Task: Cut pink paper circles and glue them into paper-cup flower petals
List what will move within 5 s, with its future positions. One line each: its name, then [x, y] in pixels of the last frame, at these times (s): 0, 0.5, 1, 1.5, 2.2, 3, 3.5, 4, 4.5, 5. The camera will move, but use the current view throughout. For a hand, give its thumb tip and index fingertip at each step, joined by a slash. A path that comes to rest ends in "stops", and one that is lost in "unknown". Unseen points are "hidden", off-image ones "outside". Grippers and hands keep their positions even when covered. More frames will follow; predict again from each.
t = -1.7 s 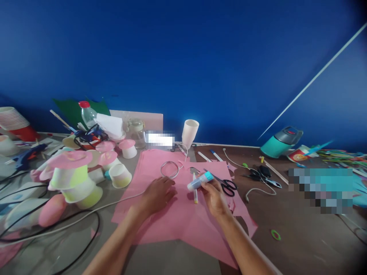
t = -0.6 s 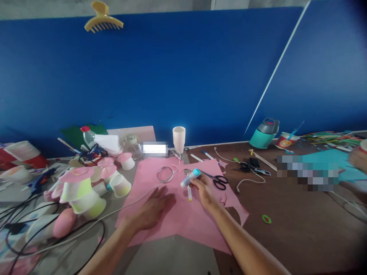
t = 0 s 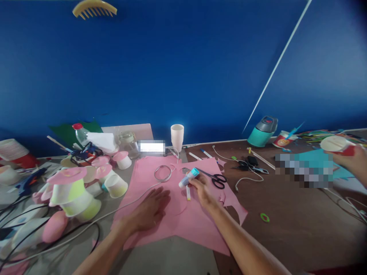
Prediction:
clear glue stick with turquoise base: [189, 178] [187, 181] [186, 183] [183, 187] [177, 189] [173, 191] [171, 189] [173, 192] [173, 193] [171, 190]
left hand: [161, 211]/[172, 199] [169, 207]/[172, 197] [165, 202]/[173, 192] [167, 209]/[171, 190] [174, 210]/[171, 189] [166, 198]/[168, 193] [164, 196]/[165, 190] [165, 198]/[167, 195] [166, 198]/[167, 195] [164, 196]/[166, 192]
right hand: [188, 178]/[188, 175] [186, 180]/[186, 178] [185, 184]/[184, 182] [182, 187]/[183, 186] [175, 188]/[177, 188] [181, 186]/[178, 183] [180, 191]/[179, 177] [182, 185]/[187, 196] [182, 184]/[185, 196] [177, 190]/[177, 183]

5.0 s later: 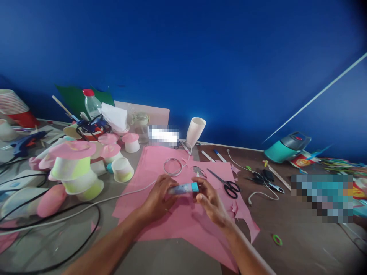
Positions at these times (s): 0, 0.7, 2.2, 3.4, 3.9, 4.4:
clear glue stick with turquoise base: [185, 189] [193, 193] [190, 204] [194, 206] [191, 203] [192, 200]
left hand: [175, 193]/[178, 189] [170, 201]/[181, 193] [171, 197]/[177, 202] stops
right hand: [196, 193]/[191, 182] [192, 197]/[190, 192] [190, 210]/[183, 203] [195, 211]/[190, 206] [192, 210]/[187, 206] [190, 205]/[187, 205]

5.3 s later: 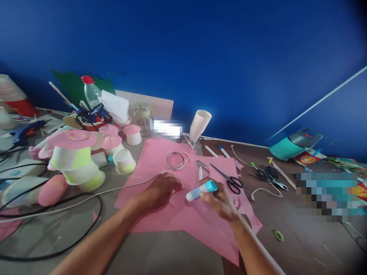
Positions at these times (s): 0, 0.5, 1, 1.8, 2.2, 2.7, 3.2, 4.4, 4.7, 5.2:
clear glue stick with turquoise base: [201, 191] [197, 197] [197, 193] [197, 190] [193, 204] [194, 200] [195, 196] [201, 189] [198, 192] [197, 190]
right hand: [200, 192]/[199, 192] [196, 197]/[196, 198] [194, 197]/[193, 198] [196, 192]/[194, 191] [192, 206]/[190, 204] [192, 204]/[190, 202] [193, 200]/[190, 198] [199, 191]/[197, 189] [194, 196]/[193, 195] [194, 194]/[193, 193]

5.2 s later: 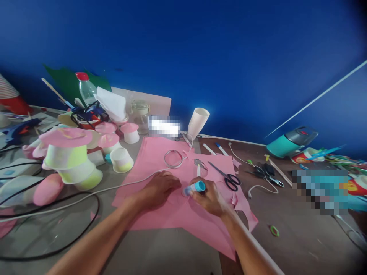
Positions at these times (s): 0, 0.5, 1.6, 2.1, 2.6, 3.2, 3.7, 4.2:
clear glue stick with turquoise base: [195, 188] [194, 186] [191, 194] [193, 196] [200, 172] [190, 173] [189, 172] hidden
left hand: [174, 187]/[181, 190] [176, 187]/[182, 189] [174, 187]/[182, 189] [174, 187]/[182, 189] [171, 185]/[180, 187] [174, 189]/[173, 182] [175, 176]/[176, 172] unknown
right hand: [192, 192]/[191, 191] [191, 189]/[191, 187] [188, 198]/[187, 198] [190, 201]/[188, 199] [197, 179]/[195, 165] [184, 189]/[186, 169] [187, 188]/[182, 175] [195, 184]/[192, 173]

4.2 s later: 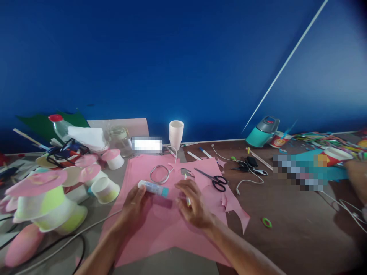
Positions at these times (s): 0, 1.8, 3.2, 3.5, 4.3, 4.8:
clear glue stick with turquoise base: hidden [177, 194] [174, 196] [175, 195] [175, 196] [168, 203]
turquoise glue stick cap: [90, 190] [90, 190] hidden hidden [118, 188] [146, 192]
right hand: [179, 198]/[173, 187] [173, 200]/[174, 200] [173, 202]/[172, 198] [174, 201]/[173, 198] [173, 202]/[172, 197] [170, 208]/[167, 203]

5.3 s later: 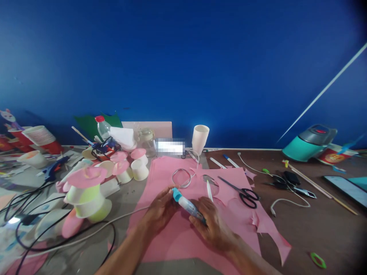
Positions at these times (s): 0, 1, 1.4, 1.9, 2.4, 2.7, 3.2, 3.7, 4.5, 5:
clear glue stick with turquoise base: [190, 208] [192, 207] [192, 206] [193, 207] [195, 209] [195, 211] [194, 210] [157, 174] [153, 174] [153, 174]
turquoise glue stick cap: [177, 195] [178, 195] [178, 194] [181, 197] [183, 200] [185, 203] [182, 203] [146, 181] [143, 181] [143, 181]
left hand: [175, 190]/[177, 189] [176, 192]/[177, 188] [177, 193]/[177, 188] [180, 196]/[179, 190] [179, 210]/[181, 191] [178, 214]/[182, 193] [181, 208]/[181, 196] [149, 181]/[146, 177] [178, 206]/[178, 202] [176, 207]/[178, 201]
right hand: [192, 214]/[188, 210] [194, 212]/[191, 209] [195, 211]/[192, 210] [194, 212]/[190, 206] [194, 212]/[191, 207] [194, 214]/[191, 207] [194, 215]/[189, 205] [199, 205]/[195, 200] [198, 207]/[196, 201] [198, 209]/[193, 206]

